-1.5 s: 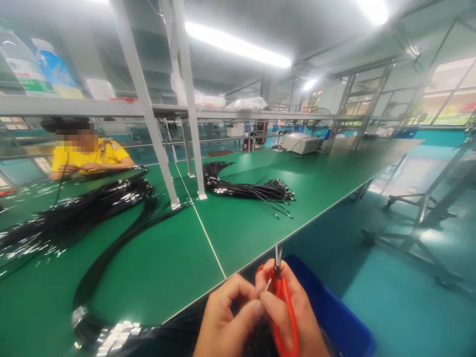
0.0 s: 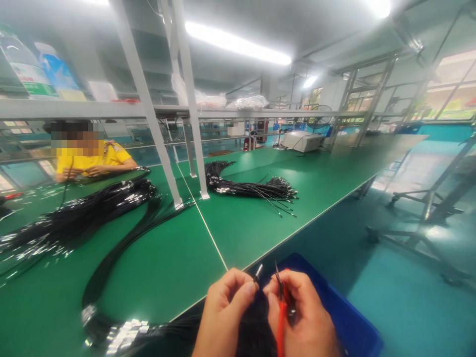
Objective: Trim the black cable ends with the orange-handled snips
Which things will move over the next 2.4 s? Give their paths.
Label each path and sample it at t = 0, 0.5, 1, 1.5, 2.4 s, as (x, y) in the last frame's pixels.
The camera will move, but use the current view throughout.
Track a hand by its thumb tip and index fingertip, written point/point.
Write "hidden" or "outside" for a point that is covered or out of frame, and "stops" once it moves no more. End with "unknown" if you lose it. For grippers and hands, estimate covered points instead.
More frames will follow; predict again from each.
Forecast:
orange-handled snips: (282, 305) (282, 315) (279, 307) (319, 300) (361, 312)
left hand: (257, 282)/(254, 297) (251, 278)/(244, 296) (254, 282)/(249, 298) (257, 283)/(256, 290) (129, 324)/(142, 293)
right hand: (264, 287)/(273, 281) (275, 335)/(261, 332) (266, 316)/(257, 318) (309, 303)/(291, 296) (332, 288)/(324, 284)

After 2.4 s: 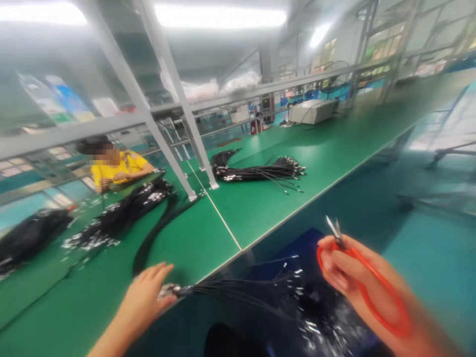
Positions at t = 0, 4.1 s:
orange-handled snips: (353, 266) (272, 229)
bundle of black cables with white labels: (164, 292) (178, 277)
left hand: (170, 288)/(176, 267) (224, 274)/(223, 252)
right hand: (325, 248)/(322, 247) (263, 222)/(263, 217)

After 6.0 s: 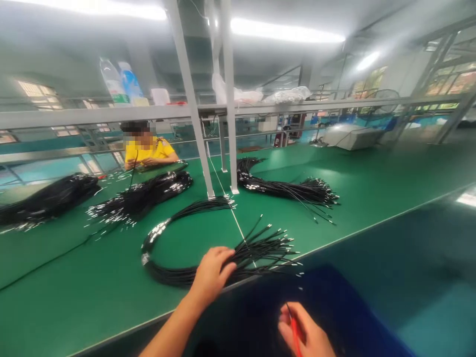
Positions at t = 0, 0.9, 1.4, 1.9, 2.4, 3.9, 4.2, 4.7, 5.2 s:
orange-handled snips: (295, 330) (267, 273) (328, 325) (304, 309) (285, 297) (314, 288) (326, 299) (281, 289) (263, 286)
left hand: (232, 264)/(234, 253) (239, 254)/(237, 248) (241, 272)/(244, 268) (231, 255)/(234, 258) (238, 256)/(236, 250) (243, 248)/(246, 247) (251, 268)/(256, 269) (233, 249)/(235, 250) (202, 255)/(196, 270)
right hand: (279, 318)/(280, 312) (264, 277)/(258, 265) (317, 296)/(314, 291) unknown

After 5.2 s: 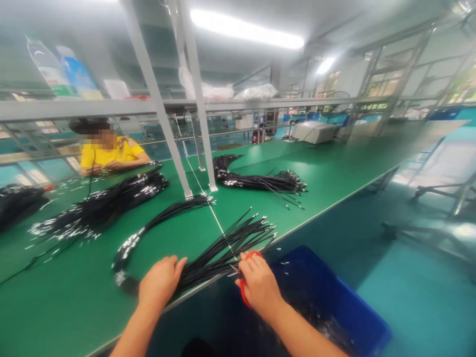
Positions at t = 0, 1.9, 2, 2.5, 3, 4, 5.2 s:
orange-handled snips: (245, 276) hidden (338, 342) (332, 320) (335, 311) (349, 339) (334, 329)
single black cable: hidden (304, 307) (299, 306) (297, 307) (304, 288) (306, 315) (293, 300)
left hand: (182, 258)/(177, 274) (293, 308)/(301, 311) (290, 307)/(298, 314) (286, 310)/(295, 319) (293, 292)/(303, 299) (297, 319)/(307, 329) (289, 292)/(286, 298)

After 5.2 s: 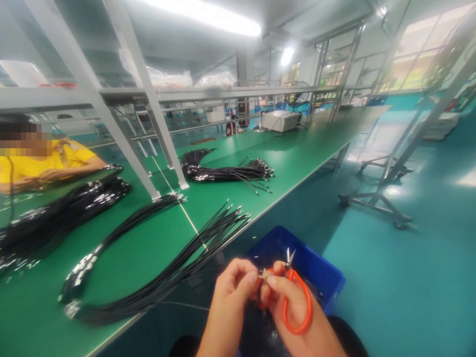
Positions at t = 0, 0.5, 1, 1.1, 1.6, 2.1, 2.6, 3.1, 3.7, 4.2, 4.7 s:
orange-handled snips: (293, 292) (286, 289) (284, 288) (285, 290) (277, 289) (299, 282) (281, 291) (285, 290) (283, 294) (279, 287) (266, 309)
single black cable: (261, 277) (259, 275) (255, 275) (254, 274) (257, 276) (255, 273) (254, 276) (257, 270) (255, 270) (245, 265) (245, 269)
left hand: (257, 271)/(255, 277) (247, 274)/(255, 272) (257, 281)/(254, 291) (256, 280)/(253, 290) (257, 284)/(261, 293) (254, 279)/(254, 286) (257, 279)/(253, 276) (236, 265)/(240, 261) (250, 273)/(255, 270) (247, 268)/(249, 274) (249, 273)/(249, 272)
right hand: (268, 274)/(274, 270) (265, 273)/(271, 269) (259, 266)/(265, 266) (261, 267)/(268, 267) (264, 267)/(262, 271) (270, 262)/(273, 260) (257, 267)/(264, 272) (259, 263)/(266, 270) (262, 264)/(267, 269) (268, 275)/(263, 274) (241, 306)/(248, 306)

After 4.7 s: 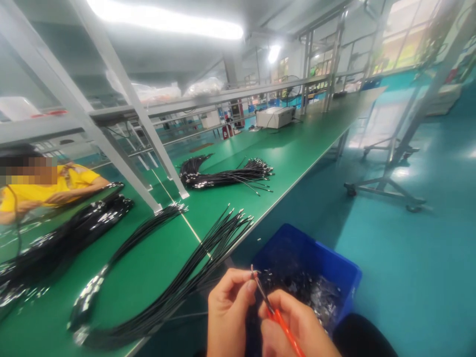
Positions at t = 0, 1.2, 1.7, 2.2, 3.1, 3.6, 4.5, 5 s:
orange-handled snips: (278, 317) hidden (285, 312) (292, 284) (294, 293) (294, 295) (296, 315) (294, 312)
single black cable: (252, 276) (259, 281) (264, 280) (271, 285) (275, 289) (274, 288) (258, 284) (262, 286)
left hand: (256, 279)/(257, 279) (263, 283)/(264, 286) (264, 284)/(267, 286) (272, 293)/(277, 295) (273, 293)/(276, 302) (271, 289)/(277, 301) (261, 287)/(259, 293) (263, 292)/(261, 295)

